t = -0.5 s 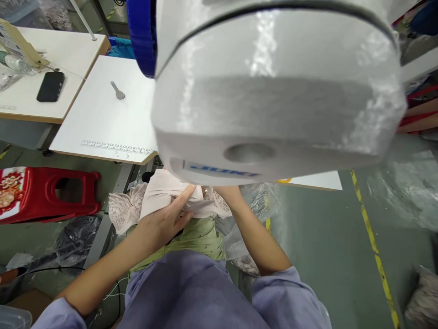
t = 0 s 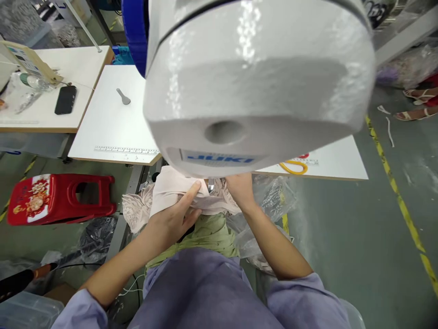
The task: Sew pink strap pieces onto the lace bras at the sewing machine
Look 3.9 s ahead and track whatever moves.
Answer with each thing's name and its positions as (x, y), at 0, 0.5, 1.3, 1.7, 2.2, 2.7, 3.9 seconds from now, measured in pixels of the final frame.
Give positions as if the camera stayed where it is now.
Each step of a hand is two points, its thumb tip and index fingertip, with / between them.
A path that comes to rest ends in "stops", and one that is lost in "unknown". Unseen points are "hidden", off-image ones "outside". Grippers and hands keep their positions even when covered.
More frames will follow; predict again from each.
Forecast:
pink lace bra with straps: (185, 192) (192, 193) (207, 224) (220, 230) (219, 250) (227, 203) (243, 267)
left hand: (196, 212)/(196, 184) (202, 209)/(205, 180) (230, 260)/(225, 229) (206, 260)/(203, 230) unknown
right hand: (222, 159)/(220, 155) (226, 174)/(223, 173) (221, 213)/(216, 214) (233, 226)/(229, 233) (239, 265)/(230, 261) (311, 201)/(307, 201) (245, 240)/(248, 244)

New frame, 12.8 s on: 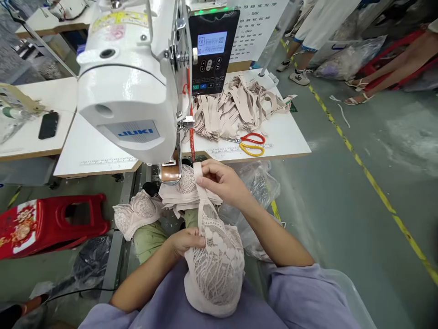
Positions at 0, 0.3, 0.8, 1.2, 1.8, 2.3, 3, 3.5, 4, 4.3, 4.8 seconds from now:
pink lace bra with straps: (214, 263) (212, 262) (195, 218) (185, 201) (181, 222) (180, 228) (175, 228) (171, 227) (168, 229) (166, 227) (169, 223)
left hand: (204, 243)/(215, 247) (202, 242)/(215, 249) (179, 218)/(174, 223) (145, 197)/(141, 197) (178, 218)/(182, 209) (174, 217)/(178, 220) (165, 216)/(171, 215) (169, 210)/(168, 212) (167, 211)/(168, 215) (166, 209)/(169, 209) (164, 205)/(169, 206)
right hand: (197, 179)/(202, 182) (195, 179)/(200, 182) (216, 170)/(220, 173) (285, 158)/(281, 167) (184, 218)/(188, 212) (182, 212)/(185, 213) (172, 227)/(170, 230) (169, 221)/(165, 223) (171, 221)/(166, 223) (169, 220)/(163, 221) (171, 211)/(168, 211)

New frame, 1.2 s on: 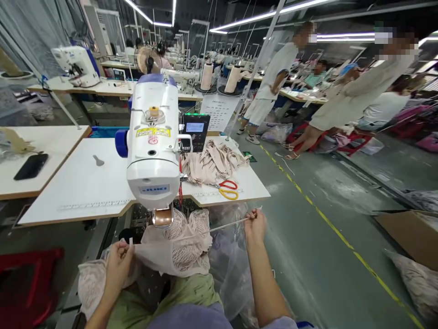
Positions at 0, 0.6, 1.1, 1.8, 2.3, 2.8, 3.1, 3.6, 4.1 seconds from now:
pink lace bra with straps: (177, 249) (176, 272) (174, 281) (169, 281) (166, 280) (163, 282) (161, 280) (164, 274) (167, 266)
left hand: (134, 246)/(128, 247) (173, 267)/(175, 257) (169, 266)/(171, 272) (160, 266)/(165, 265) (163, 259)/(162, 262) (162, 260)/(162, 264) (162, 256)/(163, 257) (160, 253)/(164, 253) (166, 256)/(167, 255)
right hand: (256, 204)/(255, 212) (178, 267)/(182, 260) (177, 260)/(178, 262) (166, 279)/(164, 285) (164, 271)/(159, 274) (166, 272)/(161, 274) (164, 269)/(159, 272) (167, 259)/(163, 260) (172, 250)/(173, 260)

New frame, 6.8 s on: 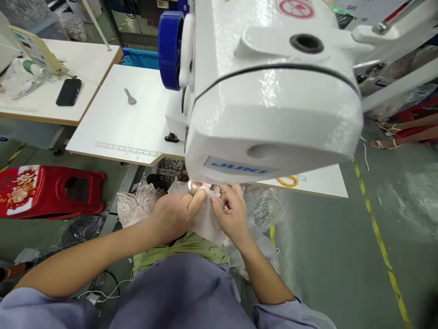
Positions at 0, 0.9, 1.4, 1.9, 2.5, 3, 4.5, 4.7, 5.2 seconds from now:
pink lace bra with straps: (205, 218) (216, 207) (218, 208) (214, 206) (206, 220) (162, 233) (200, 225) (198, 226) (190, 233)
red and yellow handled scissors: (287, 180) (287, 180) (287, 180) (287, 180) (287, 180) (287, 180) (287, 180) (276, 168) (278, 206)
left hand: (190, 203)/(202, 192) (190, 198)/(198, 192) (190, 200)/(201, 187) (193, 199)/(197, 187) (191, 215)/(195, 216) (147, 213)/(152, 214) (177, 210)/(173, 223) (182, 212)/(179, 224) (179, 211)/(183, 219)
right hand: (213, 197)/(212, 188) (213, 182)/(211, 181) unknown

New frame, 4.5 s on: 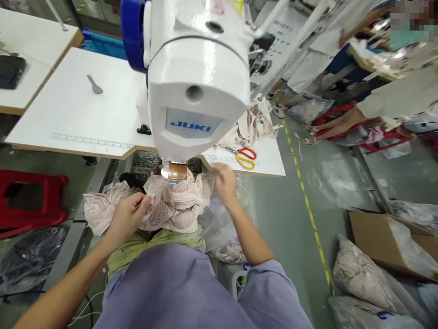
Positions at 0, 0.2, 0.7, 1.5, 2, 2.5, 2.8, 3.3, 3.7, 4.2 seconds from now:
pink lace bra with straps: (174, 208) (172, 209) (165, 214) (158, 214) (156, 215) (155, 216) (162, 210) (172, 211) (182, 215) (191, 196)
red and yellow handled scissors: (243, 157) (236, 155) (237, 183) (171, 220) (168, 219) (168, 219) (184, 218) (231, 153) stops
left hand: (152, 197)/(148, 210) (157, 197)/(155, 210) (153, 195)/(158, 203) (152, 198)/(155, 207) (157, 196)/(159, 205) (154, 194)/(155, 207) (148, 193)/(152, 197) (150, 190)/(154, 191) (186, 204)/(176, 215) (174, 184)/(178, 178)
right hand: (216, 172)/(208, 165) (241, 159)/(238, 151) (236, 187)/(242, 181) (184, 222)/(180, 211) (179, 227)/(178, 209) (178, 222)/(176, 210) (193, 221)/(191, 211) (229, 162)/(230, 155) (190, 208)/(179, 199) (188, 162)/(190, 163)

